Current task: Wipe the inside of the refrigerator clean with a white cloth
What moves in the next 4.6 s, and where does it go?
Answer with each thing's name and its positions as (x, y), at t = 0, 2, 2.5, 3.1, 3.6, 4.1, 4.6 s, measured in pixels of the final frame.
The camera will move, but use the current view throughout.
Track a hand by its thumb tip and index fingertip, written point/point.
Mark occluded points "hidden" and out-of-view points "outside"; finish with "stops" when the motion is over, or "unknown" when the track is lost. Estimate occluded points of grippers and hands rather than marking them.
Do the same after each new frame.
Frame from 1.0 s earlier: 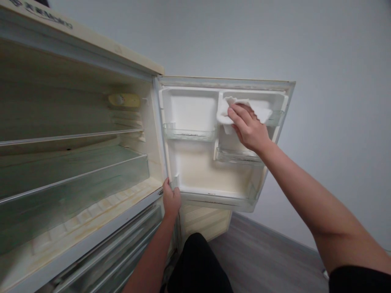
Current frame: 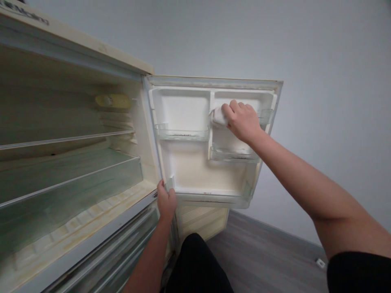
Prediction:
white cloth: (221, 117) (259, 182) (244, 178) (232, 177) (218, 193) (199, 202) (243, 191)
right hand: (228, 119)/(226, 111) (241, 181)/(233, 171) (253, 159)/(243, 147) (230, 162)/(226, 160) (219, 202)/(216, 192) (195, 210)/(191, 199) (229, 192)/(235, 201)

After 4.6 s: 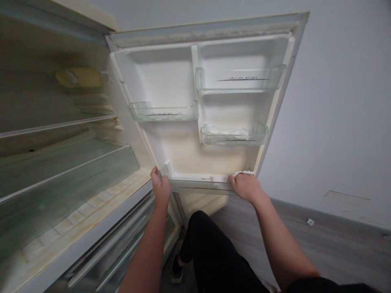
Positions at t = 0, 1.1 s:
white cloth: (244, 173) (230, 165)
right hand: (228, 176)/(235, 183) (241, 153)/(237, 149)

